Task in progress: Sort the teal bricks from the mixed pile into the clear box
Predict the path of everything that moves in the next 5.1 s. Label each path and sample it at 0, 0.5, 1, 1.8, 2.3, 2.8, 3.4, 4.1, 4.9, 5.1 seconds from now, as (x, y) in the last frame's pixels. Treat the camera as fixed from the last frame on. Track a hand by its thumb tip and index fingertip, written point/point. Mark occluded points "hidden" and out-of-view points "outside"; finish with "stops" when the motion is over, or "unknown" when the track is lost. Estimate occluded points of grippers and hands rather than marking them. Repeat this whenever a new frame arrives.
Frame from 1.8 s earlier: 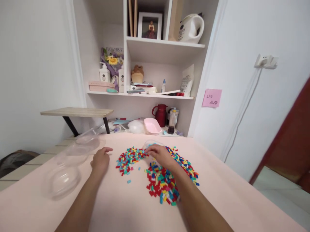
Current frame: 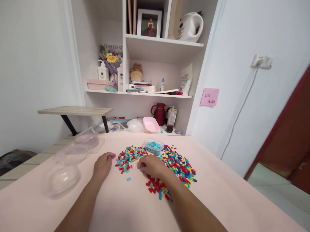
teal brick: (139, 167) (158, 139) hidden hidden hidden hidden hidden hidden hidden hidden
teal brick: hidden hidden hidden (129, 173) (128, 172) (152, 144) hidden hidden hidden hidden
right hand: (144, 170)/(139, 170) (158, 140)/(155, 138) (140, 163)/(134, 164) (137, 171)/(132, 173) (131, 173)/(127, 173) (152, 145)/(149, 143) (130, 183)/(128, 179) (160, 141)/(158, 138) (136, 166)/(127, 165) (140, 163)/(134, 162)

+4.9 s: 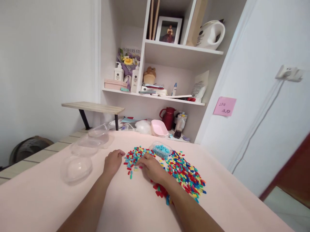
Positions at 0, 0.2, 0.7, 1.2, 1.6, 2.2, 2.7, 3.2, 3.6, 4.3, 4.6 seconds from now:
teal brick: hidden hidden (136, 168) (136, 172) (139, 173) hidden hidden hidden hidden hidden hidden
right hand: (143, 167)/(135, 164) (147, 164)/(142, 162) (144, 166)/(140, 167) (135, 174)/(134, 172) (145, 175)/(136, 174) (137, 178)/(132, 175) (134, 180)/(129, 176) (135, 175)/(133, 177) (138, 170)/(135, 170) (135, 179)/(129, 178) (135, 176)/(130, 181)

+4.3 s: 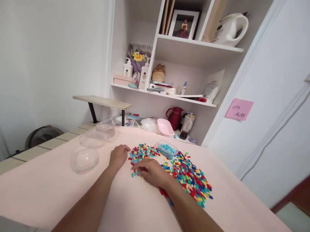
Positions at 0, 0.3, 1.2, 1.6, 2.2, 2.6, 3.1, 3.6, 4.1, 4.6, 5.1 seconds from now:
left hand: (124, 151)/(130, 152) (124, 151)/(130, 152) (124, 150)/(130, 152) (124, 150)/(130, 152) (124, 150)/(130, 152) (124, 150)/(130, 152) (124, 150)/(129, 151) (123, 149)/(129, 151) (123, 149)/(129, 151) (129, 149)/(133, 151) (132, 148)/(136, 149)
right hand: (139, 175)/(133, 173) (140, 171)/(134, 175) (171, 145)/(167, 142) (149, 175)/(144, 173) (176, 143)/(173, 139) (159, 157)/(152, 153) (162, 155)/(156, 152) (163, 156)/(158, 155) (159, 159)/(154, 154) (161, 160)/(157, 162) (160, 154)/(157, 153)

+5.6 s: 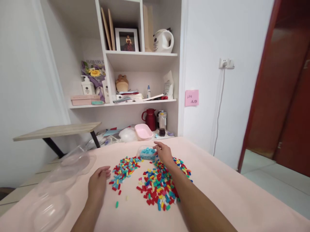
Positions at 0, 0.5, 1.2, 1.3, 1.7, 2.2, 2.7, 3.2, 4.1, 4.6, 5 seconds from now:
teal brick: hidden hidden (138, 163) (145, 152) hidden hidden hidden hidden hidden hidden hidden
teal brick: hidden hidden hidden hidden hidden hidden (130, 183) (130, 183) (131, 187) (131, 187) (150, 151)
right hand: (157, 146)/(153, 143) (136, 172)/(130, 175) (137, 167)/(134, 167) (145, 155)/(141, 155) (151, 148)/(147, 147) (130, 186)/(117, 188) (138, 176)/(134, 178) (136, 181)/(129, 184) (135, 185)/(129, 186) (133, 190)/(132, 189) (148, 151)/(149, 153)

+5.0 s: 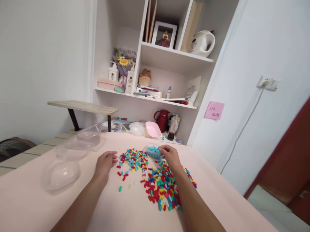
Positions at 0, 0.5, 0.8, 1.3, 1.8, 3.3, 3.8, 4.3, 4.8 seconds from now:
right hand: (159, 148)/(158, 150) (159, 150)/(155, 149) (146, 171)/(143, 169) (146, 164)/(144, 165) (164, 148)/(162, 147) (137, 174)/(135, 174) (165, 144)/(161, 142) (129, 174)/(120, 174) (138, 168)/(130, 167)

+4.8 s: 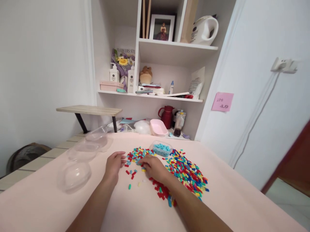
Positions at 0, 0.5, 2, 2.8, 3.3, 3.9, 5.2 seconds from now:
teal brick: (131, 172) (131, 172) (131, 172) (131, 172) (133, 173) (166, 141) hidden
left hand: (122, 158)/(125, 154) (123, 158)/(125, 154) (123, 159)/(126, 154) (123, 158)/(126, 154) (123, 158)/(125, 154) (123, 156)/(125, 155) (132, 159)/(139, 159)
right hand: (146, 166)/(138, 166) (149, 169)/(139, 169) (138, 173)/(128, 172) (135, 171)/(130, 172) (137, 173)/(133, 175) (166, 141)/(165, 142) (156, 163)/(149, 157)

